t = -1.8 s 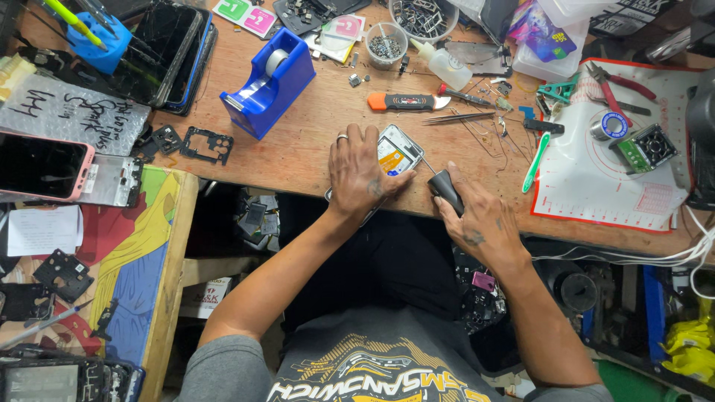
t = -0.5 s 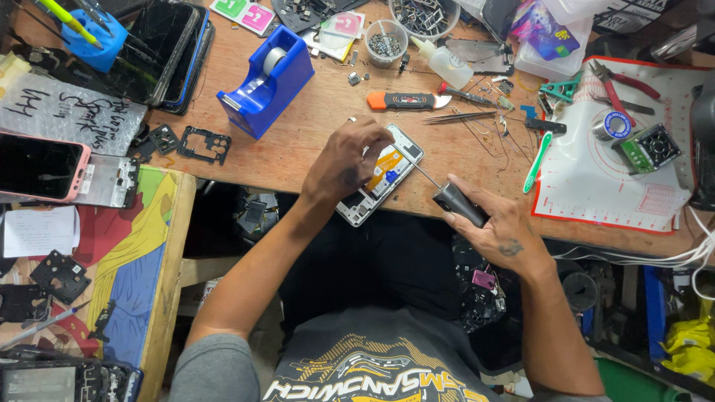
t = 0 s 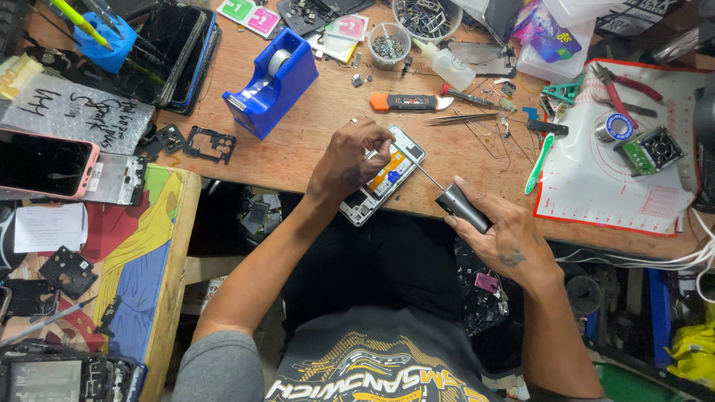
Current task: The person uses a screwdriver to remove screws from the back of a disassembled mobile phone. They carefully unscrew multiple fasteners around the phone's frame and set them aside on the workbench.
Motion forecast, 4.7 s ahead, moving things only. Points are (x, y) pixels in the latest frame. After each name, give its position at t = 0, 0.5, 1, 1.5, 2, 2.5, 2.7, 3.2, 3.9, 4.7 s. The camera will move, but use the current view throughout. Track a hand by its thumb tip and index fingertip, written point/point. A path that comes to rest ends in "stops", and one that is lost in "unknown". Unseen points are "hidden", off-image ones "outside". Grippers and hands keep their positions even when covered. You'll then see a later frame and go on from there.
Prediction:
black electric screwdriver: (463, 208) (464, 211) (444, 201) (441, 203) (444, 202) (445, 203) (446, 203) (448, 205) stops
left hand: (387, 145)/(389, 142) (345, 107)/(340, 114) (406, 187)/(381, 127) (418, 186)/(381, 142) (420, 185)/(384, 139) (418, 185)/(382, 141) (417, 185)/(381, 142) stops
right hand: (449, 221)/(457, 174) (450, 224)/(466, 181) (435, 212)/(452, 171) (432, 213)/(451, 173) (434, 211)/(455, 173) (436, 211)/(457, 176) (437, 211)/(457, 176) stops

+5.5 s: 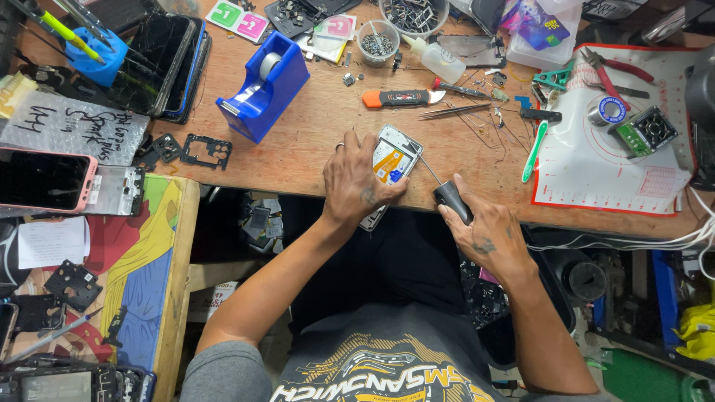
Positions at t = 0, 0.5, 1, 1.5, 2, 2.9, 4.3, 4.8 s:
opened white phone with orange flex cable: (387, 175) (386, 176) (387, 176) (386, 176) (386, 177) (383, 179) (371, 180) (380, 177)
black electric screwdriver: (452, 201) (457, 205) (452, 197) (456, 198) (460, 199) (465, 195) (481, 209) (453, 199)
left hand: (410, 183)/(374, 140) (410, 183)/(374, 139) (409, 184)/(375, 139) (408, 183)/(374, 139) (406, 185)/(374, 137) (398, 164)/(376, 130) (325, 132)/(306, 139) (409, 187)/(377, 127)
right hand: (442, 209)/(459, 174) (446, 213)/(463, 176) (440, 208)/(454, 168) (445, 209)/(458, 170) (449, 209)/(460, 167) (452, 208)/(459, 166) (467, 229)/(480, 180) (440, 210)/(455, 172)

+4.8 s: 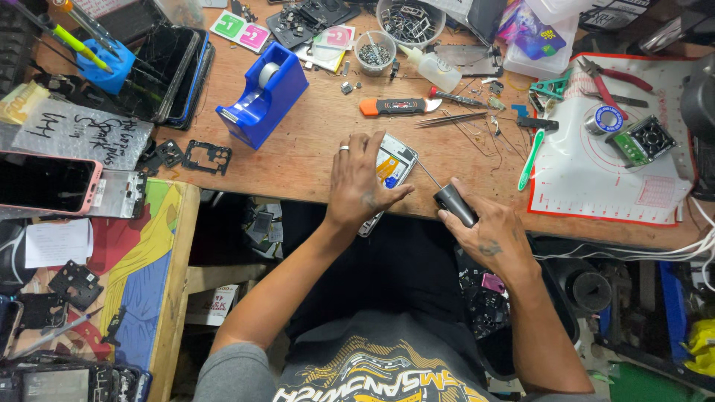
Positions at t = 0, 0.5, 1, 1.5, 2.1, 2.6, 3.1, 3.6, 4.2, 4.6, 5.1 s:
black electric screwdriver: (455, 204) (448, 209) (453, 212) (457, 215) (461, 219) (464, 220) (464, 217) (468, 219) (462, 213) (466, 216) (472, 220)
right hand: (442, 215)/(456, 178) (437, 218)/(453, 182) (440, 220)/(458, 184) (444, 223)/(462, 189) (448, 227)/(465, 192) (450, 229)/(466, 194) (451, 226)/(466, 190) (454, 228)/(470, 193) (449, 224)/(460, 186) (453, 227)/(466, 189) (459, 232)/(475, 196)

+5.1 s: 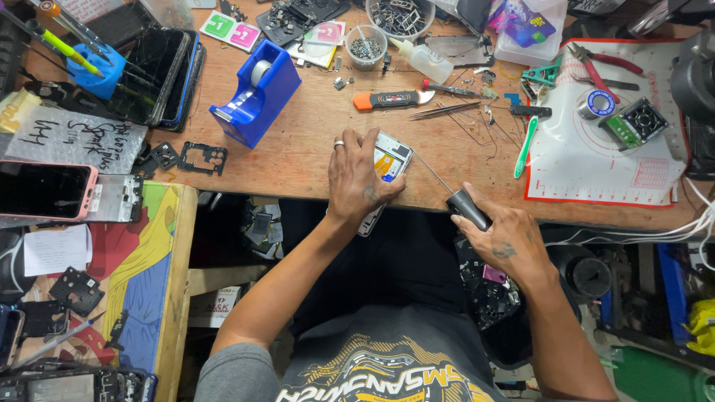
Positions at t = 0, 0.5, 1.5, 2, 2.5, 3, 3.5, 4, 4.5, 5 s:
opened white phone with orange flex cable: (379, 181) (379, 181) (375, 188) (369, 184) (369, 184) (371, 187) (348, 170) (353, 175) stops
black electric screwdriver: (468, 209) (465, 209) (465, 212) (480, 218) (508, 214) (444, 186) (413, 190) (404, 178) stops
left hand: (398, 180)/(373, 130) (401, 180)/(373, 129) (403, 169)/(384, 128) (384, 186)/(393, 172) (331, 109)/(330, 107) (397, 193)/(398, 151) (361, 153)/(326, 118) (354, 155)/(330, 125) (358, 158)/(331, 127) (359, 158)/(332, 127)
right hand: (455, 221)/(470, 184) (452, 220)/(467, 184) (453, 225)/(460, 184) (471, 241)/(467, 196) (490, 233)/(502, 181) (438, 192)/(436, 184) (403, 200)/(412, 159) (395, 190)/(396, 149) (394, 192)/(398, 151) (397, 192)/(403, 148)

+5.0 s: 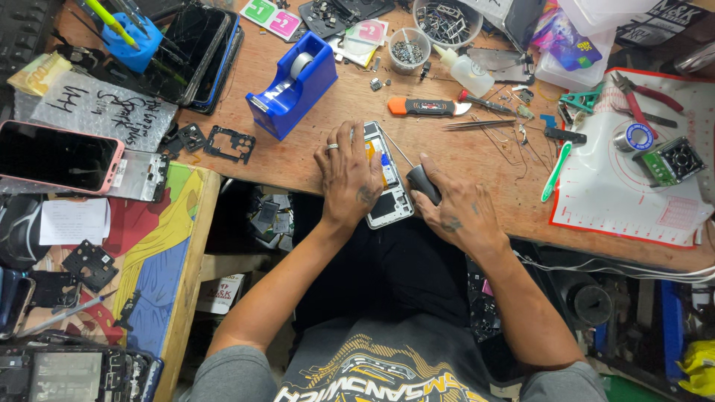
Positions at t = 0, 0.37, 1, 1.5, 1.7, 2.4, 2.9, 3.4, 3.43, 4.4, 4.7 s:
black electric screwdriver: (423, 184) (422, 185) (424, 183) (427, 185) (429, 186) (426, 185) (425, 182) (427, 181) (429, 181) (457, 207) (458, 213)
left hand: (380, 157)/(358, 123) (383, 155)/(359, 124) (384, 154)/(360, 124) (384, 155)/(359, 124) (385, 156)/(358, 125) (385, 157)/(358, 126) (383, 155)/(358, 124) (381, 154)/(357, 123) (380, 152)/(357, 121) (378, 144)/(380, 142) (351, 117)/(357, 122)
right hand: (415, 196)/(426, 152) (414, 197)/(427, 155) (415, 194)/(426, 152) (418, 196)/(429, 155) (417, 197)/(428, 156) (417, 197)/(425, 154) (416, 194)/(424, 152) (417, 193)/(423, 149) (418, 194)/(424, 150) (443, 228)/(446, 176) (441, 229)/(448, 177)

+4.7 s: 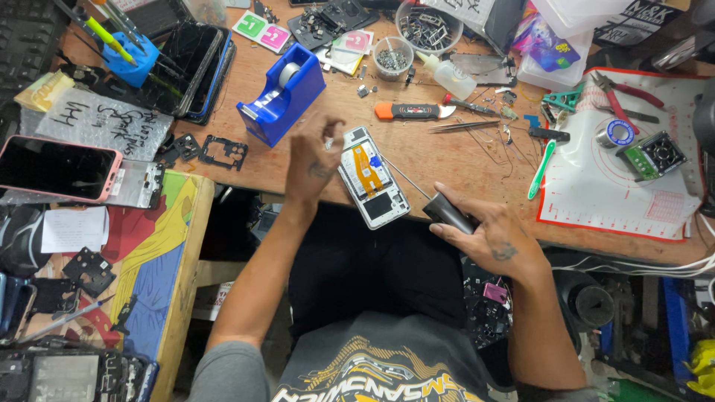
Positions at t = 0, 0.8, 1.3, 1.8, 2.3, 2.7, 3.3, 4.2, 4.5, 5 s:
opened white phone with orange flex cable: (371, 178) (374, 181) (374, 181) (374, 181) (374, 182) (381, 186) (386, 182) stops
black electric screwdriver: (448, 213) (428, 189) (426, 188) (423, 189) (419, 190) (439, 193) (416, 196) (418, 199) (425, 203) (417, 196)
left hand: (342, 125)/(348, 129) (353, 150)/(348, 132) (356, 152)/(349, 133) (357, 153)/(349, 134) (356, 153)/(348, 134) (354, 159)/(345, 141) (355, 161)/(344, 143) stops
right hand: (432, 230)/(437, 179) (420, 203)/(419, 160) (418, 201)/(416, 159) (415, 201)/(417, 160) (414, 203)/(418, 162) (430, 203)/(439, 163) (408, 209)/(409, 168) (412, 211)/(417, 171) (418, 213)/(422, 173) (410, 209)/(410, 168)

